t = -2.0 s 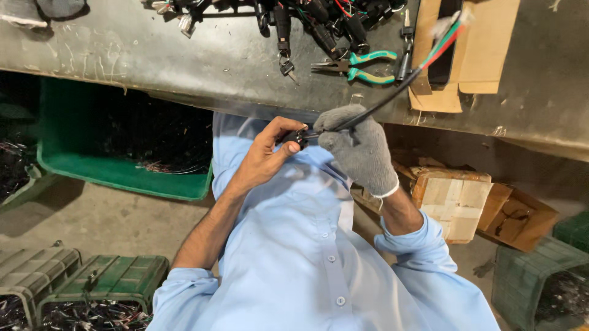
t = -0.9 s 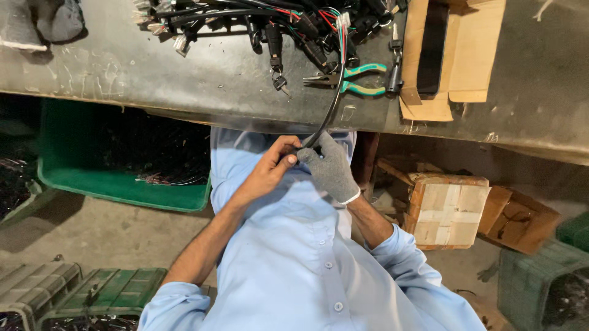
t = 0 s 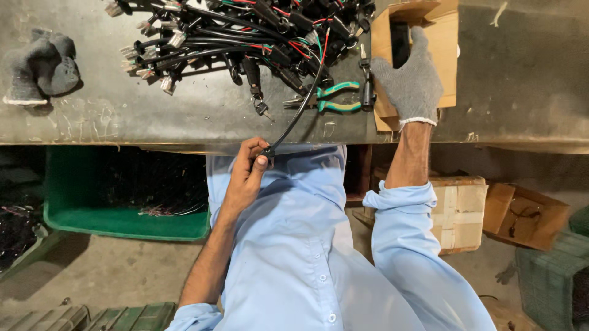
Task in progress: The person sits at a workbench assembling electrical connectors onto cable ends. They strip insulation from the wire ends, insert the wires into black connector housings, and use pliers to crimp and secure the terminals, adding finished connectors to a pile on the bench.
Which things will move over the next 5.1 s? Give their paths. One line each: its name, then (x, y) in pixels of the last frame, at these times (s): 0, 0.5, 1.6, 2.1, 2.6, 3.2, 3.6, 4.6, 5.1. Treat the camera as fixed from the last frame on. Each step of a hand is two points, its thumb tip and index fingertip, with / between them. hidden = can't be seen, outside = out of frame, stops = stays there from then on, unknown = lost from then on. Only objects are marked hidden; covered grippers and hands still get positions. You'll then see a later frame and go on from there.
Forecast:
green-handled needle-nose pliers: (319, 99) (319, 102) (295, 175) (297, 177) (295, 179) (292, 176) (286, 174) (293, 156) (299, 120)
black ignition switch with cable: (303, 107) (300, 103) (310, 137) (319, 146) (299, 135) (299, 135) (298, 131) (205, 183) hidden
left hand: (267, 154)/(268, 142) (259, 152)/(261, 140) (282, 184)/(273, 166) (279, 188)/(277, 175) (278, 174)/(263, 158) (272, 165)/(266, 148) (274, 166)/(262, 147) (221, 165)/(204, 161) (190, 68)/(173, 53)
right hand: (370, 58)/(425, 20) (294, 144)/(322, 98) (282, 177)/(286, 164) (291, 183)/(287, 168) (286, 191)/(292, 181) (282, 184)/(293, 175) (272, 181)/(282, 169) (290, 158)/(288, 145) (282, 128)/(295, 101)

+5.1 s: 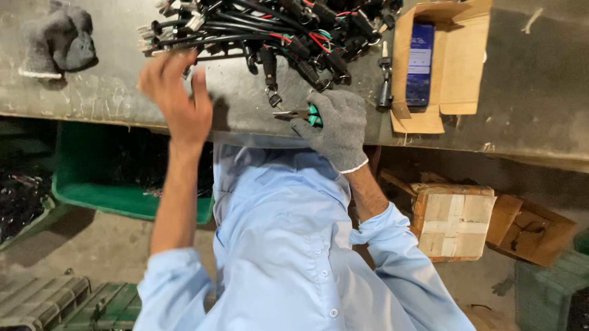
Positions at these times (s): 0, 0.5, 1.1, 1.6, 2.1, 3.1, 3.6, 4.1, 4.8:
black ignition switch with cable: hidden hidden (309, 91) (352, 122) (293, 138) (267, 157) (338, 128) (352, 137) (334, 129)
left hand: (206, 53)/(190, 36) outside (274, 112)/(262, 78) (289, 141)/(295, 127) (291, 164)/(289, 152) (251, 141)/(235, 145) (294, 172)/(293, 159) (294, 164)/(297, 153) (301, 161)/(301, 147)
right hand: (293, 122)/(309, 96) (293, 116)/(309, 90) (306, 100)/(289, 95) (352, 130)/(330, 134) (296, 169)/(292, 159) (294, 170)/(291, 159) (307, 149)/(303, 147) (298, 164)/(303, 150) (294, 159)/(298, 148)

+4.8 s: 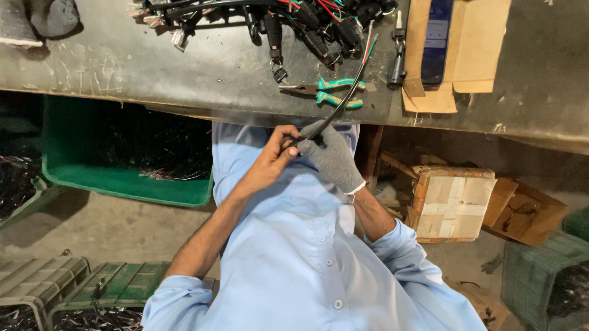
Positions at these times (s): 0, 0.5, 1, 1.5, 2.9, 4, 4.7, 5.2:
green-handled needle-nose pliers: (319, 91) (319, 91) (312, 151) (308, 150) (304, 153) (309, 125) (327, 88) (327, 86)
black ignition switch with cable: (339, 109) (322, 94) (323, 111) (329, 120) (315, 104) (196, 144) hidden hidden
left hand: (305, 142)/(305, 128) (278, 122)/(281, 114) (290, 152)/(281, 133) (292, 153)/(290, 141) (288, 140)/(279, 118) (218, 124)/(170, 113) outside (269, 127)/(266, 111)
right hand: (297, 140)/(301, 128) (324, 112)/(329, 90) (295, 150)/(299, 141) (299, 153)/(295, 138) (292, 157)/(303, 147) (296, 131)/(304, 118) (316, 87)/(340, 60) (327, 131)/(320, 118)

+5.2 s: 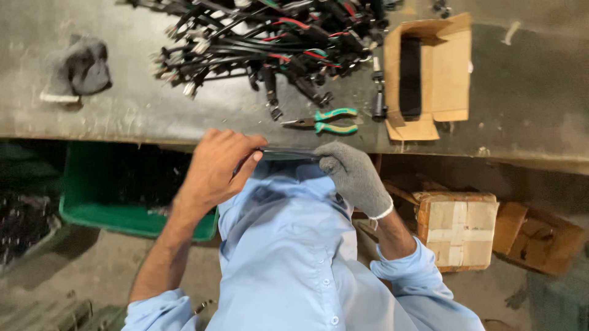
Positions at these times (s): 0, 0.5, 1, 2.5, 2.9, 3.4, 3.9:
green-handled needle-nose pliers: (318, 121) (318, 121) (318, 121) (318, 121) (323, 175) (303, 179) (301, 178)
black ignition switch with cable: (290, 152) (302, 172) (330, 133) (318, 132) (313, 136) (322, 148) (324, 147)
left hand: (267, 159)/(264, 145) (284, 170)/(276, 166) (299, 181)/(293, 156) (284, 162)/(287, 155) (288, 178)/(277, 159) (288, 185)/(284, 173) (289, 188)/(282, 175)
right hand: (322, 161)/(315, 150) (301, 183)/(296, 164) (307, 159)/(304, 156) (304, 168)/(309, 140) (314, 177)/(314, 163) (292, 180)/(288, 167) (290, 180)/(287, 166)

